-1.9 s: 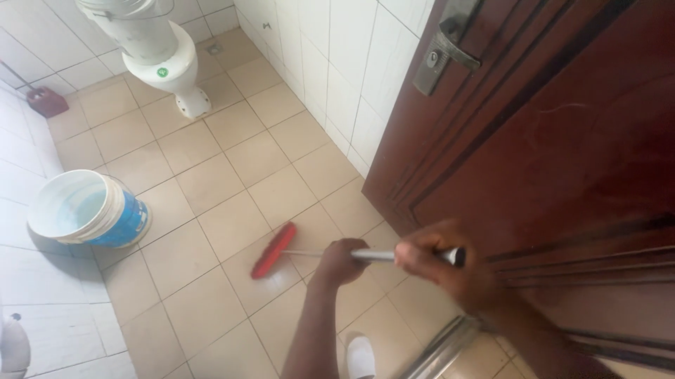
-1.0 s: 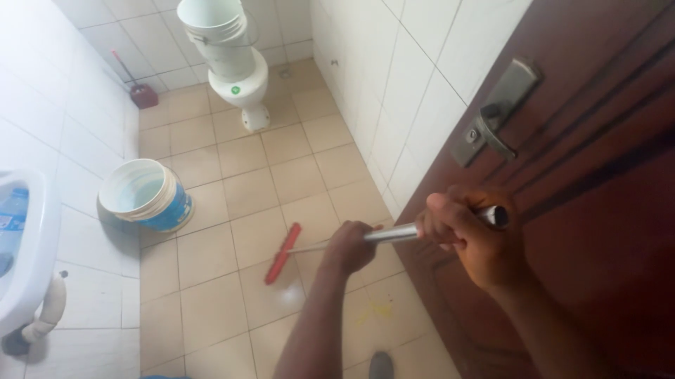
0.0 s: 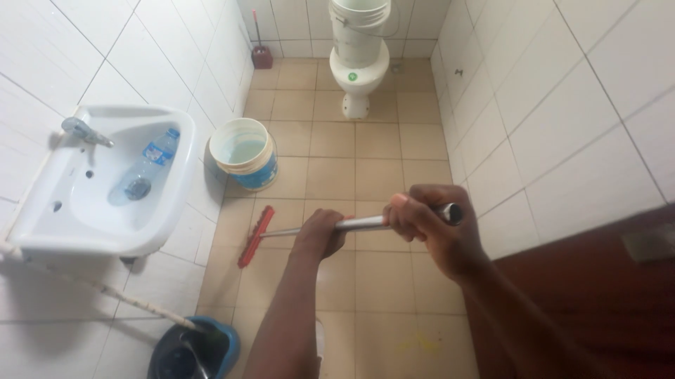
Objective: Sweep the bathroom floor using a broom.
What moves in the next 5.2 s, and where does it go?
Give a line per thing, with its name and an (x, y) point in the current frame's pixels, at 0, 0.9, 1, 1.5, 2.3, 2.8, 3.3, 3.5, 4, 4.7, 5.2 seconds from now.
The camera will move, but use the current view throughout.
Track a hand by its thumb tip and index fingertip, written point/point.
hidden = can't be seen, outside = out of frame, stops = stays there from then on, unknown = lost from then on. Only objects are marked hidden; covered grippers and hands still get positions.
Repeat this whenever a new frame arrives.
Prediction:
red broom with silver handle: (294, 232) (244, 163) (232, 156) (225, 165) (222, 166) (303, 188) (380, 172) (397, 198) (517, 327) (394, 287) (512, 358)
left hand: (352, 216)/(345, 231) (303, 166)/(303, 172) (299, 153)/(299, 169) (276, 165)/(274, 183) (275, 165)/(277, 181) (354, 203)/(347, 210) (410, 213)/(408, 211) (427, 233)/(418, 233) (503, 330)/(499, 326) (417, 304)/(416, 304) (494, 362)/(498, 361)
right hand: (405, 195)/(426, 232) (284, 96)/(290, 119) (265, 79)/(275, 103) (281, 103)/(290, 122) (277, 99)/(289, 117) (357, 135)/(359, 156) (425, 179)/(430, 208) (443, 219)/(447, 246) (610, 316)/outside (480, 349)/(477, 366) (610, 366)/outside

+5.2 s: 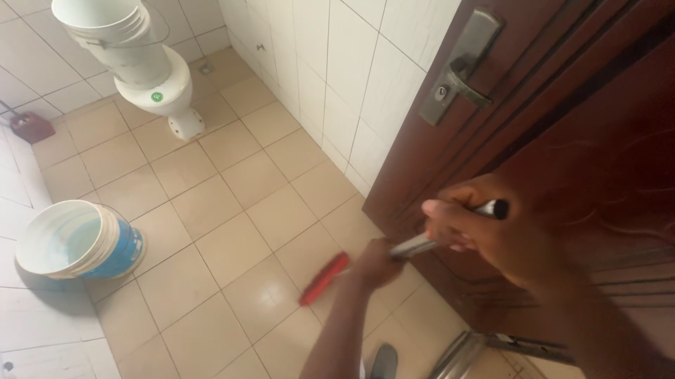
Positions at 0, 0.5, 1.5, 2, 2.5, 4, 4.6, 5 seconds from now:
red broom with silver handle: (399, 251) (335, 234) (504, 248) (505, 307) (569, 363) (464, 374) outside outside
left hand: (401, 260)/(404, 257) (387, 230)/(390, 228) (474, 255)/(471, 252) (504, 311)/(506, 303) (584, 366)/(567, 350) (465, 341)/(472, 324) outside outside
right hand: (430, 211)/(445, 237) (434, 189)/(444, 221) (629, 210)/(641, 259) outside outside outside outside outside

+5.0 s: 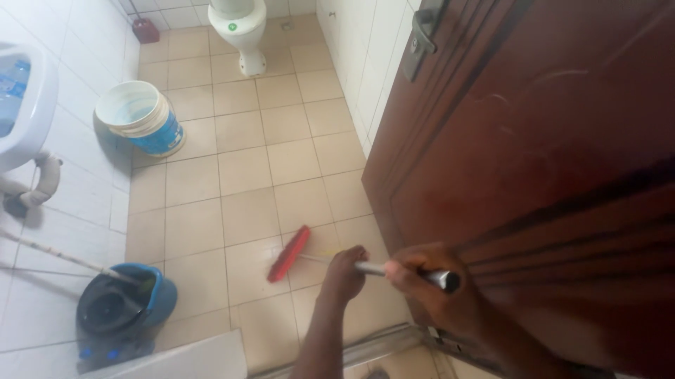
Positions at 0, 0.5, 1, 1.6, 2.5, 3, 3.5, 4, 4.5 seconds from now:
red broom with silver handle: (325, 260) (262, 269) (249, 269) (246, 251) (317, 261) (331, 240) (373, 269) (464, 290) (396, 246)
left hand: (363, 259)/(364, 262) (309, 258)/(311, 257) (302, 268)/(307, 265) (309, 227)/(312, 222) (367, 250)/(371, 241) (377, 236)/(384, 232) (399, 281)/(410, 275) (446, 293)/(454, 288) (393, 243)/(393, 229)
right hand: (392, 273)/(414, 298) (353, 271)/(352, 291) (305, 262)/(317, 280) (322, 192)/(336, 218) (394, 212)/(396, 235) (437, 225)/(431, 246) (460, 287)/(469, 316) (513, 283)/(528, 318) (432, 256)/(430, 281)

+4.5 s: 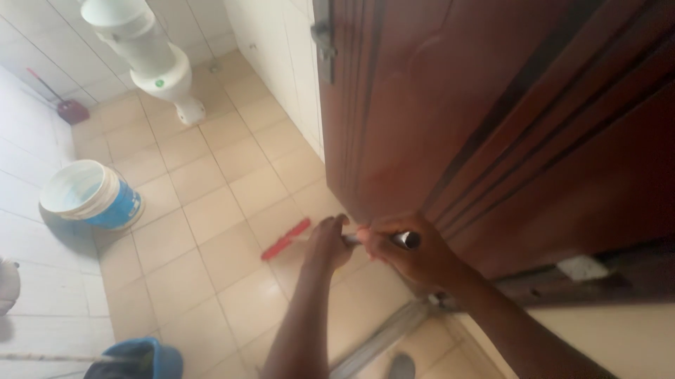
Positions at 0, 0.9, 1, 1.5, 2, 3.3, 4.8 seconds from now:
red broom with silver handle: (349, 240) (331, 242) (335, 238) (378, 272) (430, 349) (389, 282) (349, 278)
left hand: (353, 238)/(350, 226) (375, 259)/(379, 257) (370, 253)/(374, 252) (400, 294)/(407, 293) outside (425, 304)/(431, 304) (380, 306)/(385, 298)
right hand: (365, 237)/(372, 258) (390, 257)/(379, 269) (382, 259)/(377, 274) (433, 321)/(435, 347) outside (460, 321)/(453, 340) (380, 314)/(385, 320)

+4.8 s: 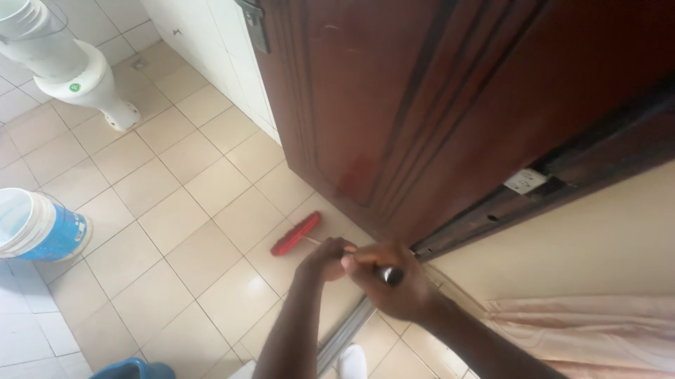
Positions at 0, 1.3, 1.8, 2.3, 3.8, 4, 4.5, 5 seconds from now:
red broom with silver handle: (316, 242) (339, 299) (375, 252) (348, 244) (317, 341) (302, 332) (332, 301) (320, 264)
left hand: (354, 264)/(357, 256) (366, 290)/(362, 282) (373, 261)/(377, 262) (353, 243)/(352, 240) (335, 296)/(338, 294) (328, 298)/(331, 295) (359, 261)/(357, 244) (319, 254)/(320, 243)
right hand: (349, 264)/(355, 268) (417, 340)/(419, 319) (386, 232)/(406, 252) (349, 225)/(375, 250) (384, 335)/(407, 330) (358, 327)/(390, 318) (361, 268)/(385, 282) (338, 257)/(357, 274)

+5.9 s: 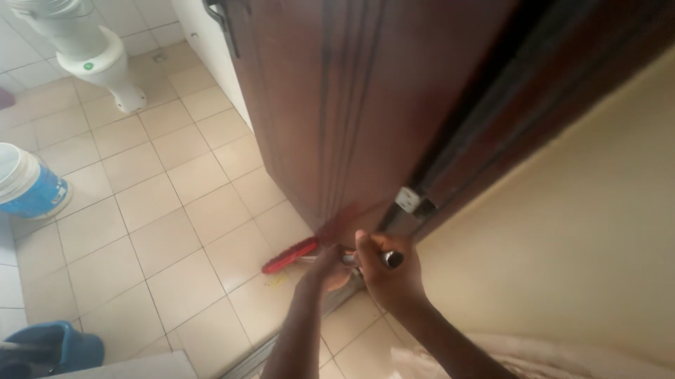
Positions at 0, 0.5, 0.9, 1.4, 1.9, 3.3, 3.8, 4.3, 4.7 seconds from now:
red broom with silver handle: (312, 259) (301, 252) (285, 256) (300, 300) (275, 334) (261, 227) (197, 267) (271, 224) (159, 272)
left hand: (356, 260)/(363, 259) (350, 260)/(354, 256) (324, 282)/(331, 274) (348, 318)/(349, 309) (346, 332)/(347, 328) (284, 230)/(291, 234) (250, 251)/(257, 246) (280, 230)/(283, 227) (224, 245)/(226, 248)
right hand: (358, 237)/(359, 265) (350, 247)/(350, 269) (313, 279)/(311, 297) (341, 321)/(344, 360) (324, 358)/outside (239, 208)/(256, 221) (221, 221)/(242, 238) (249, 183)/(272, 203) (223, 202)/(249, 220)

